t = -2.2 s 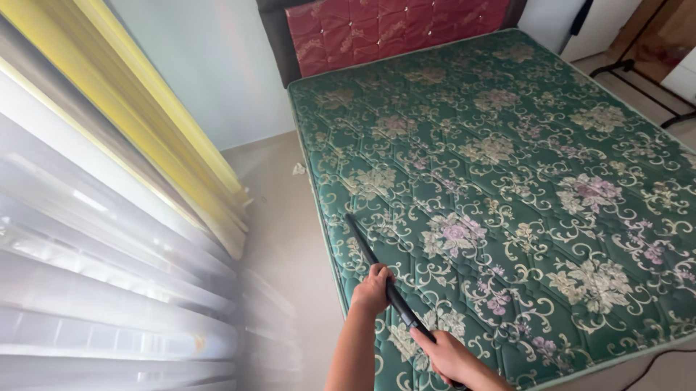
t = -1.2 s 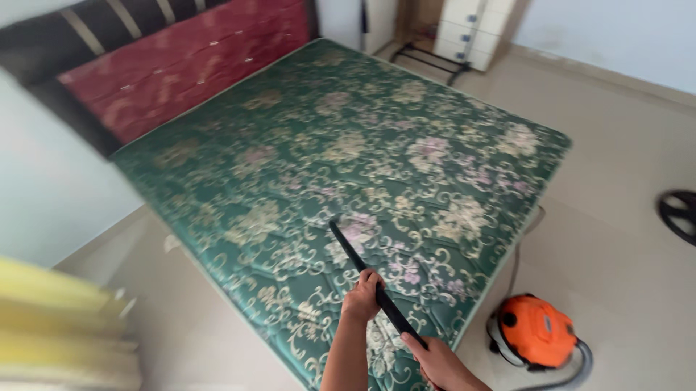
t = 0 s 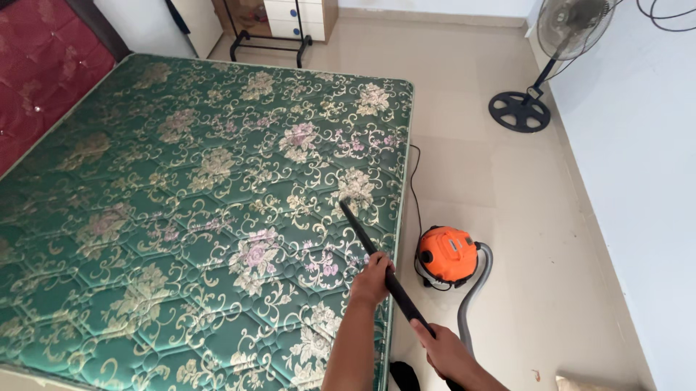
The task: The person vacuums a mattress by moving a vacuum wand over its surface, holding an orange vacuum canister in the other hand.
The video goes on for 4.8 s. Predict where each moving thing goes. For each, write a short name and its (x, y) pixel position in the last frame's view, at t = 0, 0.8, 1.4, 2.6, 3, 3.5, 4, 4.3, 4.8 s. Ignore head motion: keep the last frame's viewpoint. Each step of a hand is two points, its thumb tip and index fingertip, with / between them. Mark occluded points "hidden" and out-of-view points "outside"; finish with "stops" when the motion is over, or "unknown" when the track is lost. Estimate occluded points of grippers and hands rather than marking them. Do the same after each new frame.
black vacuum wand: (389, 279) (305, 311) (262, 344) (298, 311) (332, 278) (386, 261) (393, 277) (371, 296) (327, 326)
left hand: (390, 282)/(390, 269) (308, 311)/(303, 297) (267, 343)/(258, 329) (301, 315)/(292, 303) (335, 283)/(329, 271) (387, 266)/(387, 254) (394, 285)/(393, 271) (373, 303)/(373, 289) (331, 334)/(328, 318)
right hand: (413, 321)/(426, 346) (340, 342)/(360, 359) (307, 358)/(334, 365) (345, 320)/(370, 322) (375, 298)/(397, 308) (418, 295)/(434, 315) (422, 320)/(438, 341) (402, 342)/(422, 363) (368, 369)/(390, 381)

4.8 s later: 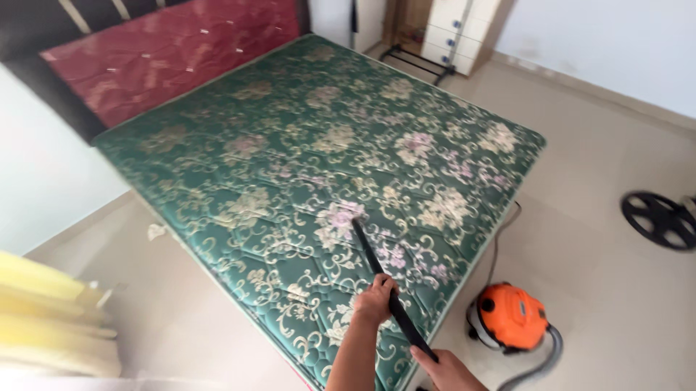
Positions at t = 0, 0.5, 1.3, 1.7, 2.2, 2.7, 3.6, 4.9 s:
black vacuum wand: (391, 298) (365, 298) (366, 307) (386, 297) (432, 280) (457, 280) (487, 303) (410, 332)
left hand: (392, 307)/(395, 292) (370, 305)/(368, 292) (370, 314)/(365, 301) (392, 302)/(389, 291) (434, 287)/(432, 275) (458, 284)/(457, 272) (488, 313)/(493, 301) (417, 344)/(415, 328)
right hand: (414, 350)/(428, 373) (405, 340)/(424, 356) (416, 323)/(437, 330) (430, 320)/(451, 330) (472, 315)/(490, 332) (490, 323)/(508, 347) (505, 360)/outside (458, 376)/outside

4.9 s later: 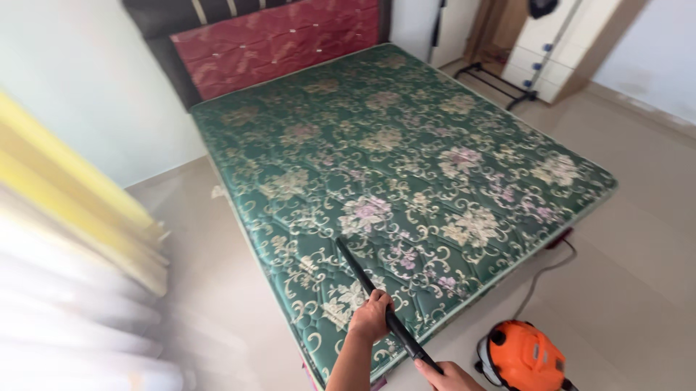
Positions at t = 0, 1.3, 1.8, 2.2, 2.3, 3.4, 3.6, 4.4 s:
black vacuum wand: (386, 311) (449, 330) (485, 328) (505, 334) (508, 336) (431, 317) (425, 318) (413, 332)
left hand: (388, 322)/(390, 307) (455, 341)/(454, 328) (491, 331)/(492, 321) (509, 344)/(512, 334) (509, 346)/(514, 337) (432, 328)/(437, 317) (427, 329)/(429, 316) (419, 343)/(416, 327)
right hand: (420, 364)/(438, 387) (483, 386)/outside (506, 388)/outside outside outside (449, 380)/outside (452, 379)/outside (458, 373)/(482, 390)

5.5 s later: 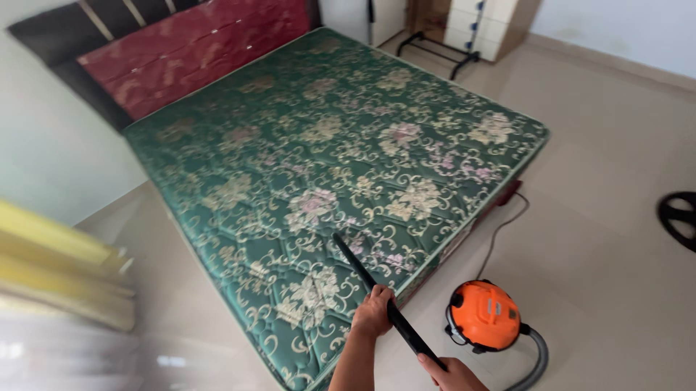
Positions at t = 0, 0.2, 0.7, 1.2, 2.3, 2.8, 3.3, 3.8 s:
black vacuum wand: (389, 307) (399, 310) (424, 324) (417, 336) (363, 357) (349, 380) (374, 376) (419, 358)
left hand: (391, 311)/(392, 300) (402, 314)/(403, 302) (425, 330)/(428, 319) (412, 348)/(418, 337) (367, 371)/(367, 356) outside/(351, 377) (380, 388)/(376, 371) (423, 369)/(424, 355)
right hand: (422, 356)/(441, 382) (425, 364)/outside (435, 386)/outside outside outside outside outside outside

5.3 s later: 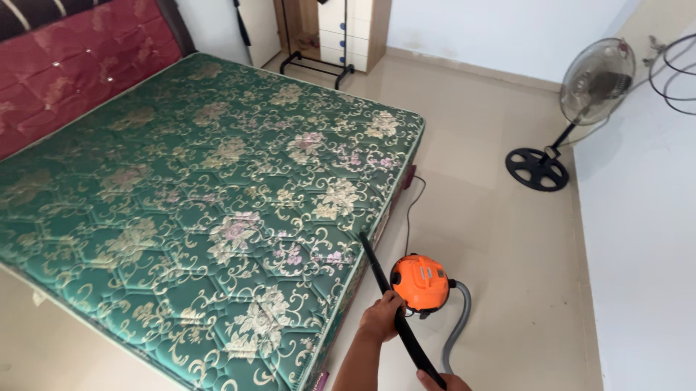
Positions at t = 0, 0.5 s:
black vacuum wand: (397, 313) (351, 318)
left hand: (398, 322)/(401, 313) (353, 329)/(354, 317)
right hand: (416, 371)/(428, 390) (385, 369)/(397, 385)

